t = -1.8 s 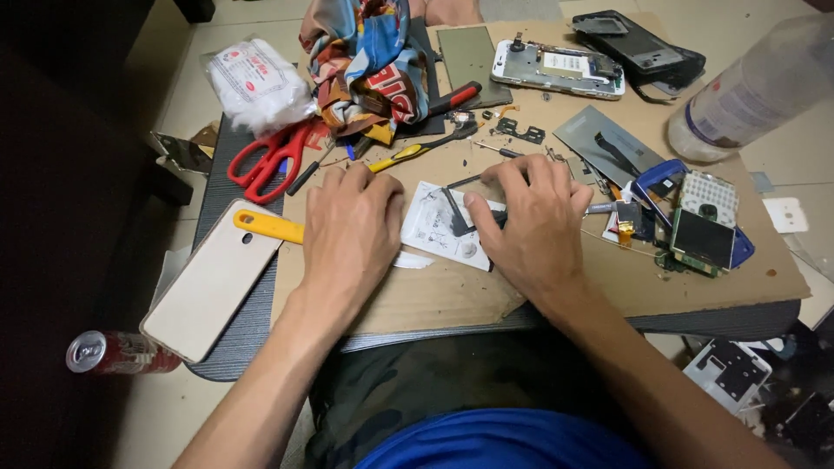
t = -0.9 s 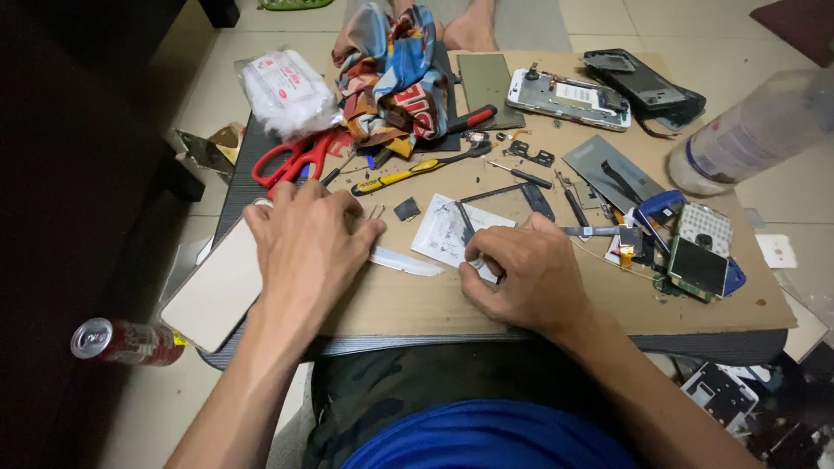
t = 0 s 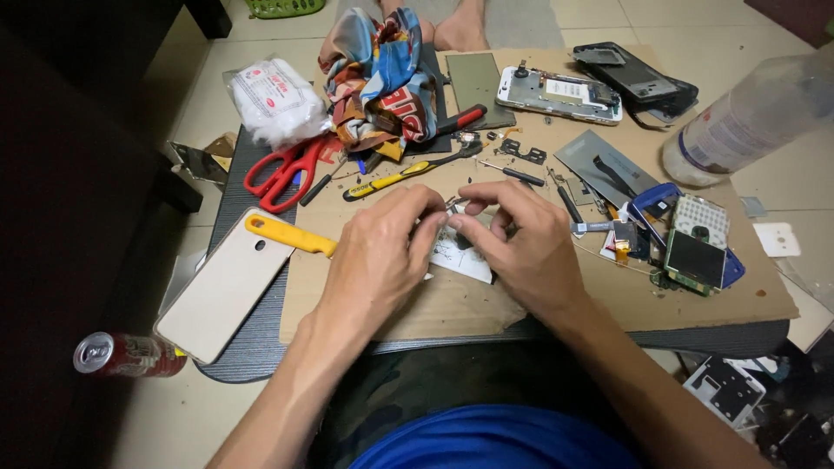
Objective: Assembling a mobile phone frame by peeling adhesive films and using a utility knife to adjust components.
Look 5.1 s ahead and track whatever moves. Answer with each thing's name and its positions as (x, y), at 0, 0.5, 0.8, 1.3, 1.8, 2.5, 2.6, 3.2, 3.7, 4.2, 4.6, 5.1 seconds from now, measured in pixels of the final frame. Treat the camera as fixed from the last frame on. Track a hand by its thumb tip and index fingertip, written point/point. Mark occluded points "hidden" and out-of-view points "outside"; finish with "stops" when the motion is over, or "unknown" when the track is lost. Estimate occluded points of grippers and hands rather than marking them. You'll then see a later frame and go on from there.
metal tweezers: (437, 210) (438, 225) (440, 226) (432, 221) (428, 228) (455, 256) (454, 258) hidden hidden hidden hidden (418, 238)
left hand: (438, 216)/(445, 213) (444, 226)/(455, 226) (437, 229)/(445, 230) (429, 228)/(437, 226) (430, 231)/(435, 221) (469, 258)/(459, 255) (467, 255)/(460, 259) (439, 213)/(433, 221) (443, 220)/(436, 225) (446, 239)/(441, 240) (433, 221)/(426, 223) (447, 226)/(441, 231)
right hand: (457, 218)/(459, 194) (464, 221)/(464, 224) (492, 202)/(486, 214) (501, 180)/(498, 208) (491, 194)/(489, 177) (488, 217)/(480, 212) (488, 212)/(479, 207) (468, 210)/(464, 197) (469, 209)/(464, 197) (471, 210)/(464, 197) (477, 206)/(466, 184) (460, 226)/(461, 218)

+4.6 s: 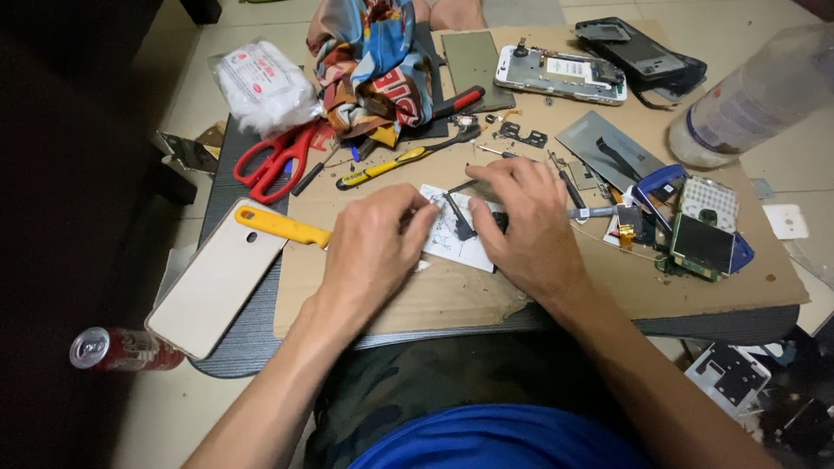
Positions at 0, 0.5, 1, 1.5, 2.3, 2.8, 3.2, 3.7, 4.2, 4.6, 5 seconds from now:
yellow-handled knife: (326, 238) (326, 238) (326, 238) (326, 238) (326, 238) (326, 238) (326, 238) (326, 238) (322, 244) (303, 284) (301, 234)
metal tweezers: hidden (415, 230) (422, 231) (417, 227) hidden hidden hidden (427, 213) (474, 172) stops
left hand: (431, 212)/(424, 214) (445, 217)/(439, 222) (454, 224)/(450, 225) (439, 224)/(437, 228) (433, 204)/(431, 211) (430, 199)/(432, 206) (452, 225)/(449, 228) (456, 209)/(456, 211) (398, 259)/(396, 242) (382, 254)/(377, 267) (404, 199)/(402, 210)
right hand: (476, 196)/(464, 173) (459, 216)/(459, 208) (463, 212)/(458, 204) (468, 199)/(464, 183) (464, 205)/(460, 187) (468, 202)/(462, 185) (469, 203)/(464, 186) (466, 205)/(456, 191) (487, 182)/(486, 169) (482, 182)/(484, 167) (475, 186)/(481, 169)

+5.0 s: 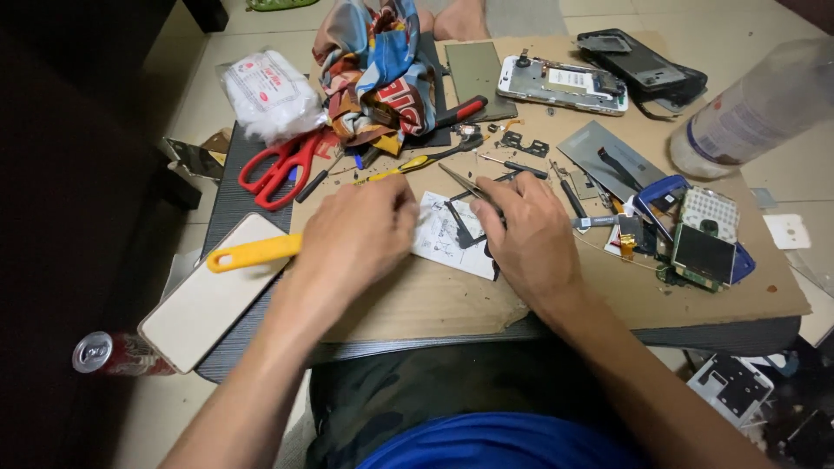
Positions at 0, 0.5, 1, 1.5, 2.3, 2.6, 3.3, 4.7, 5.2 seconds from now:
yellow-handled knife: (304, 244) (336, 228) (342, 210) (340, 220) (345, 219) (345, 224) (344, 227) stops
left hand: (405, 209)/(403, 220) (426, 203)/(418, 208) (435, 207)/(435, 214) (430, 203)/(431, 213) (430, 201)/(433, 206) (433, 211)/(434, 213) stops

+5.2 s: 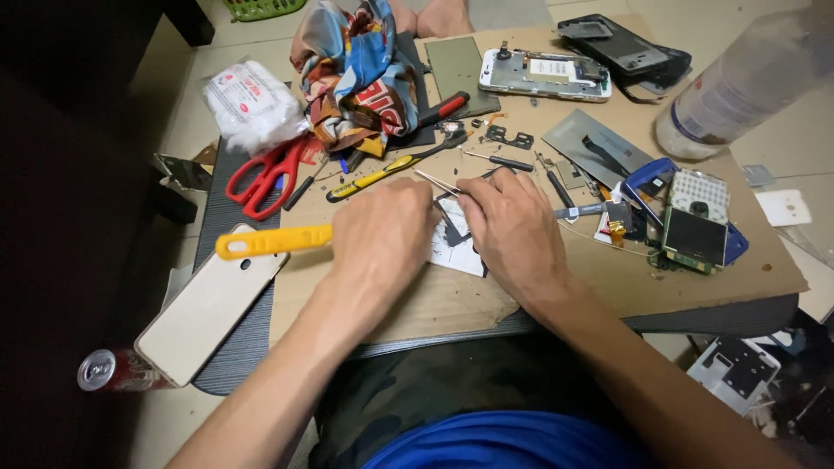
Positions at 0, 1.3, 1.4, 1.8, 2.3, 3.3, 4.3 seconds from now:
yellow-handled knife: (330, 234) (361, 256) (342, 249) (304, 204) (358, 214) (348, 204) (352, 204)
left hand: (422, 210)/(420, 213) (368, 195)/(383, 147) (359, 203)/(375, 143) (379, 184)/(395, 171) (432, 189)/(430, 174) (421, 197)/(419, 185) (423, 209)/(431, 204)

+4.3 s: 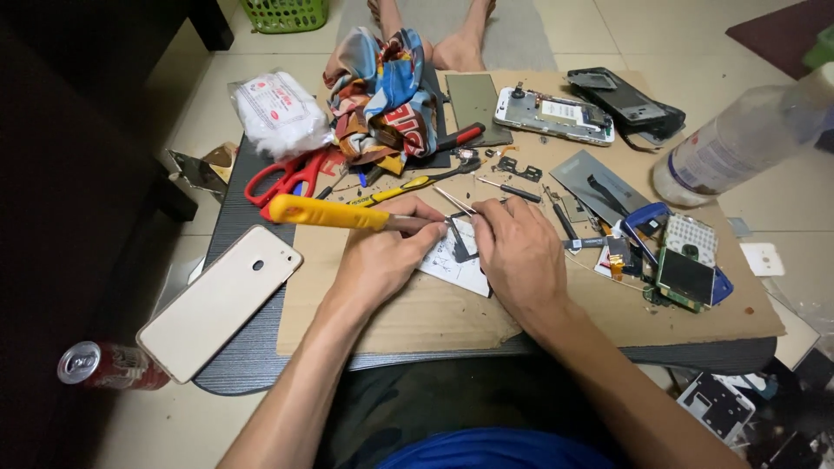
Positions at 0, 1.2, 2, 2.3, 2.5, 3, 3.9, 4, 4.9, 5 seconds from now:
yellow-handled knife: (370, 219) (370, 209) (367, 197) (367, 207) (368, 209) (371, 206) (373, 209) (371, 216) stops

